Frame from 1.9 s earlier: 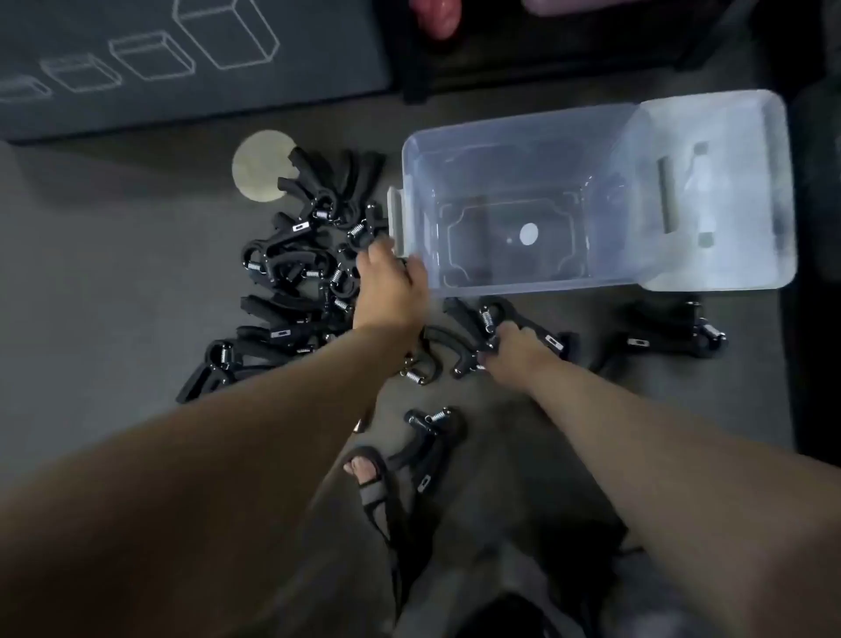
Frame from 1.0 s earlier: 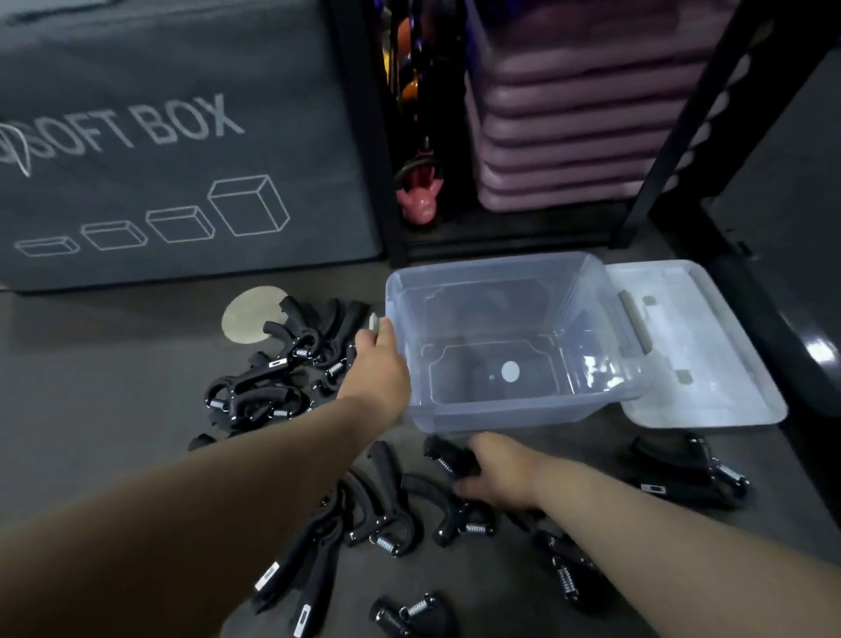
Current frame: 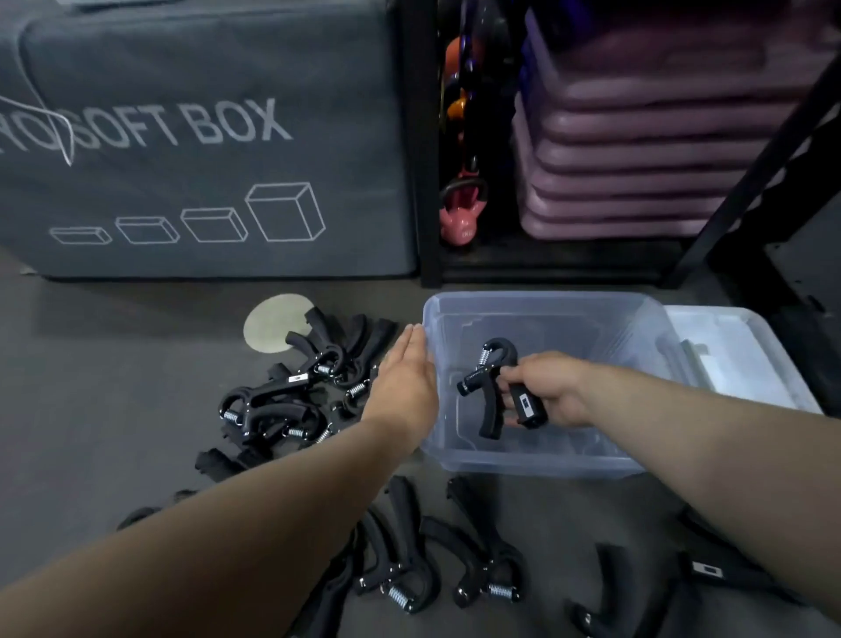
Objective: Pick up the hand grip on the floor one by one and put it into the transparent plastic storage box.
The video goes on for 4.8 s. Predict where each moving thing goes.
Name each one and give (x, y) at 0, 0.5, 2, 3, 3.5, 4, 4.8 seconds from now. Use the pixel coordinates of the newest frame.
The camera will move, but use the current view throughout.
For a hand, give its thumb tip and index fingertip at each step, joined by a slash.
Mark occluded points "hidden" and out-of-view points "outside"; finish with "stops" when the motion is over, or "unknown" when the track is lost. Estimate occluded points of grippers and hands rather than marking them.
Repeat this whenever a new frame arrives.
black hand grip: (499, 385) (479, 405) stops
black hand grip: (263, 397) (263, 397) (257, 398) (351, 332) (478, 340) (521, 349) (551, 408)
left hand: (425, 356)/(418, 325) (421, 358)/(416, 323) (309, 390)/(303, 371) (360, 308)/(375, 304) (444, 323)/(440, 320) (471, 290)/(468, 288) (427, 384)/(437, 326)
right hand: (502, 376)/(499, 383) (491, 415)/(487, 411) (399, 358)/(410, 316) (409, 321)/(399, 317) (505, 323)/(500, 310) (526, 341)/(544, 348) (566, 413)/(564, 423)

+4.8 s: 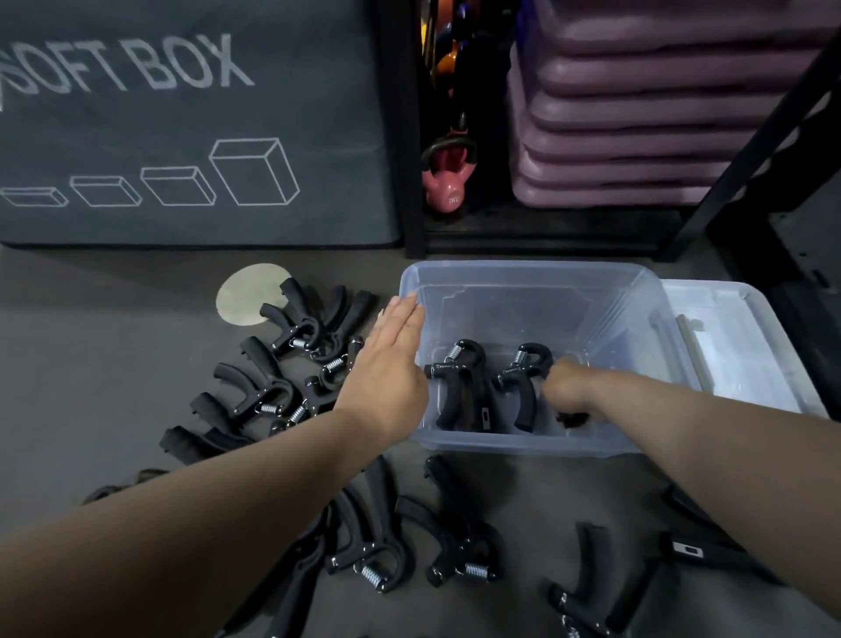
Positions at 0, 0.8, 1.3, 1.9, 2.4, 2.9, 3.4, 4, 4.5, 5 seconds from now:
black hand grip: (536, 384) (513, 375) stops
black hand grip: (294, 318) (294, 318) (294, 318) (294, 310) (302, 342) (280, 316) (327, 315) (478, 353) (467, 375) (462, 382)
left hand: (402, 359)/(414, 297) (388, 337)/(377, 307) (305, 358)/(309, 357) (312, 350)/(306, 306) (327, 331)/(308, 304) (223, 285)/(264, 303) (298, 248)/(329, 283) (416, 352)/(415, 305) (401, 347)/(411, 299) (401, 348)/(413, 305)
right hand: (552, 390)/(549, 400) (424, 307)/(423, 270) (365, 323)/(376, 280) (368, 322)/(374, 280) (367, 326)/(375, 285) (367, 326)/(377, 289) (323, 303)/(331, 308) (491, 339)/(498, 357) (493, 362)/(482, 382) (471, 387)/(496, 373)

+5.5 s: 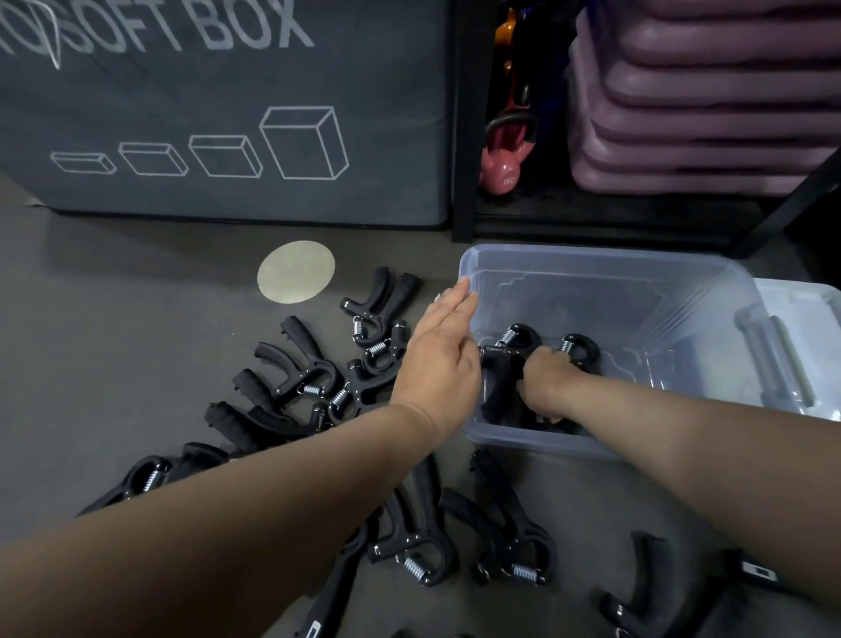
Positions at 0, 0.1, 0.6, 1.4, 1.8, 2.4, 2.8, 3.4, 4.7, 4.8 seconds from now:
black hand grip: hidden hidden hidden hidden (308, 444) (295, 439) (335, 358) (378, 305) (585, 287) (591, 309)
left hand: (460, 336)/(473, 290) (461, 334)/(473, 290) (460, 335)/(472, 290) (412, 334)/(408, 301) (296, 412)/(290, 400) (308, 451)/(293, 422) (333, 338)/(349, 371) (368, 282)/(437, 308) (481, 312)/(483, 281) (477, 318)/(476, 270)
right hand: (528, 395)/(544, 370) (532, 398)/(545, 371) (526, 391)/(538, 372) (422, 319)/(429, 274) (427, 327)/(434, 278) (426, 327)/(435, 278) (426, 327)/(435, 277) (444, 329)/(425, 288) (590, 312)/(592, 311) (604, 333)/(606, 333)

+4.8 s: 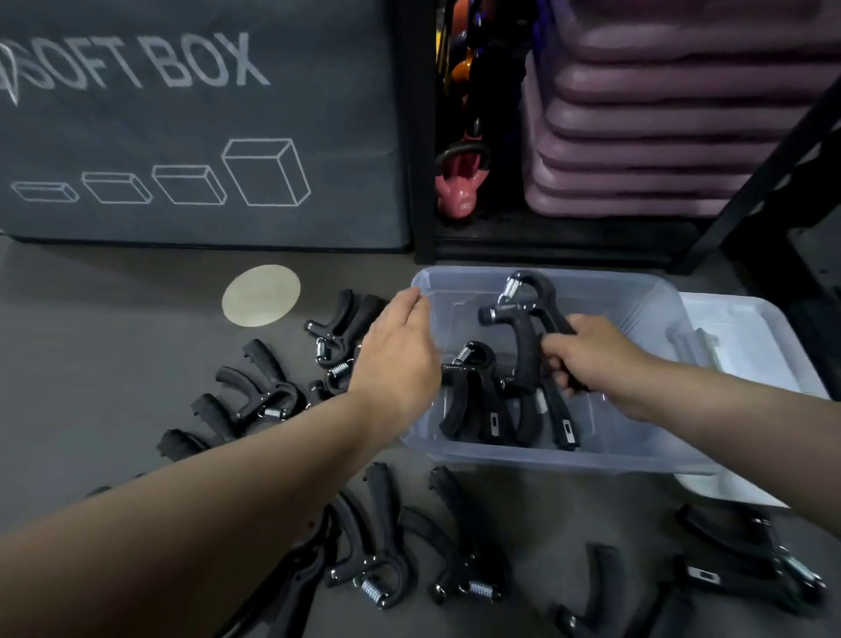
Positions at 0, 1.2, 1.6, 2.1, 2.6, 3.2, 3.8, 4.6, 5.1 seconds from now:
black hand grip: (532, 326) (544, 398) (542, 396) (537, 390) stops
black hand grip: (342, 328) (342, 328) (342, 328) (342, 328) (342, 328) (346, 321) (340, 326) (303, 306) (401, 361)
left hand: (425, 338)/(424, 292) (409, 350)/(421, 290) (410, 350)/(422, 290) (415, 338)/(421, 290) (350, 337)/(350, 319) (343, 334)/(333, 322) (343, 333)/(321, 332) (304, 314)/(338, 317) (389, 353)/(385, 343)
right hand: (546, 348)/(547, 349) (561, 406)/(557, 407) (551, 402)/(555, 397) (458, 331)/(456, 295) (384, 323)/(392, 284) (385, 322)/(391, 281) (385, 326)/(394, 284) (390, 305)/(383, 272) (411, 347)/(410, 327)

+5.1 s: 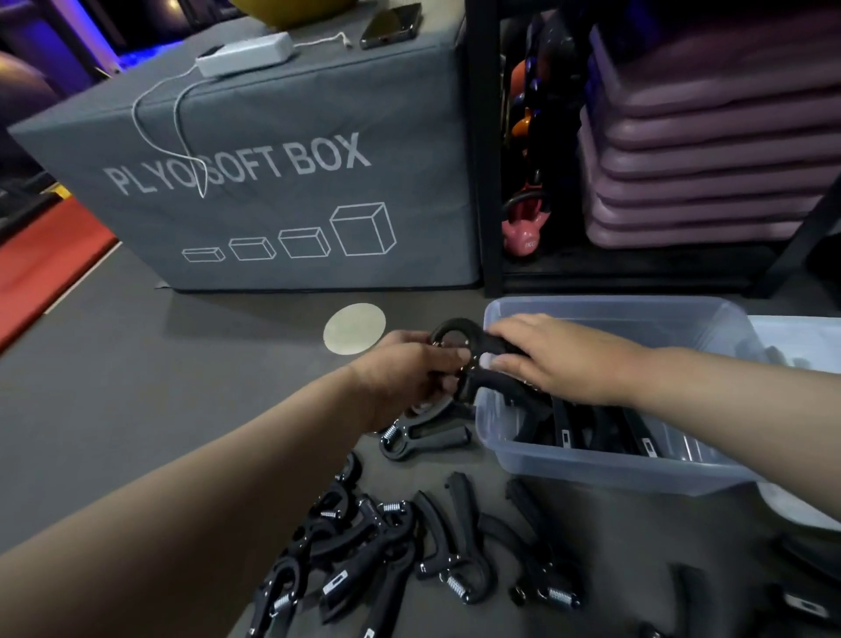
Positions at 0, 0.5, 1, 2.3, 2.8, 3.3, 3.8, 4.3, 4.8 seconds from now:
black hand grip: (484, 366) (559, 399) (542, 403) (537, 402) (538, 401) (540, 395) stops
black hand grip: (420, 433) (420, 433) (420, 433) (420, 433) (420, 433) (420, 433) (420, 433) (420, 433) (410, 419)
left hand: (472, 364)/(468, 357) (473, 364)/(491, 344) (490, 377)/(483, 337) (487, 378)/(481, 338) (486, 380)/(481, 338) (489, 376)/(480, 337) (469, 380)/(461, 349) (381, 419)/(373, 399) (400, 404)/(390, 382)
right hand: (489, 359)/(487, 345) (585, 384)/(593, 404) (556, 399)/(569, 407) (552, 412)/(587, 392) (552, 415)/(584, 383) (542, 378)/(561, 377) (464, 354)/(463, 328) (466, 364)/(464, 326) (469, 366)/(463, 329)

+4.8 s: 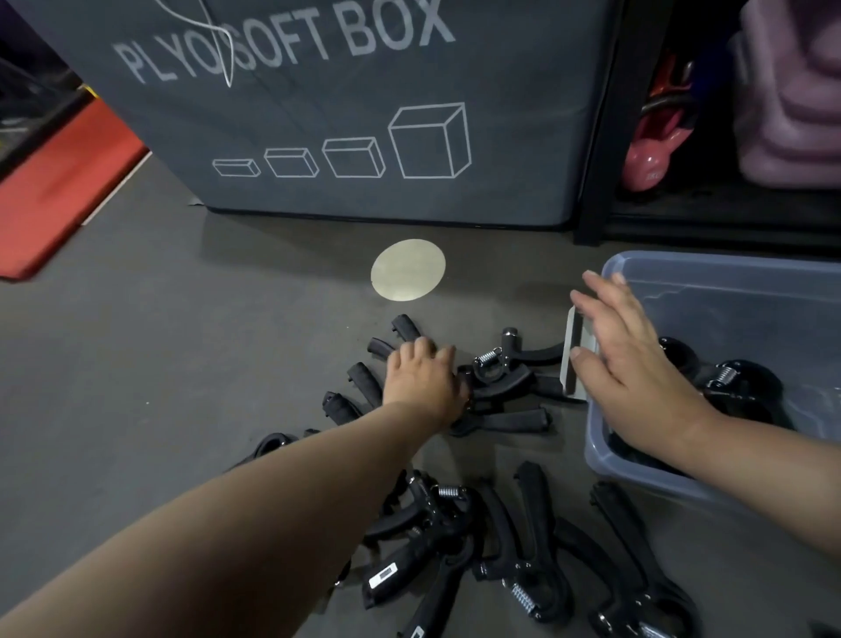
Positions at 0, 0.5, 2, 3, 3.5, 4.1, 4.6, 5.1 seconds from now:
black hand grip: (489, 405) (488, 372) (731, 377) (807, 431) (788, 425) (783, 425) (810, 438) (810, 438)
left hand: (465, 372)/(452, 342) (485, 384)/(473, 358) (660, 272)/(644, 303) (606, 377)/(624, 290) (605, 377)/(623, 291) (604, 381)/(624, 291) (609, 371)/(615, 290) (542, 358)/(525, 319)
right hand: (578, 345)/(572, 292) (579, 344)/(571, 292) (679, 344)/(675, 326) (823, 424)/(800, 443) (804, 429)/(813, 439) (797, 432)/(814, 435) (682, 310)/(676, 278) (564, 334)/(571, 285)

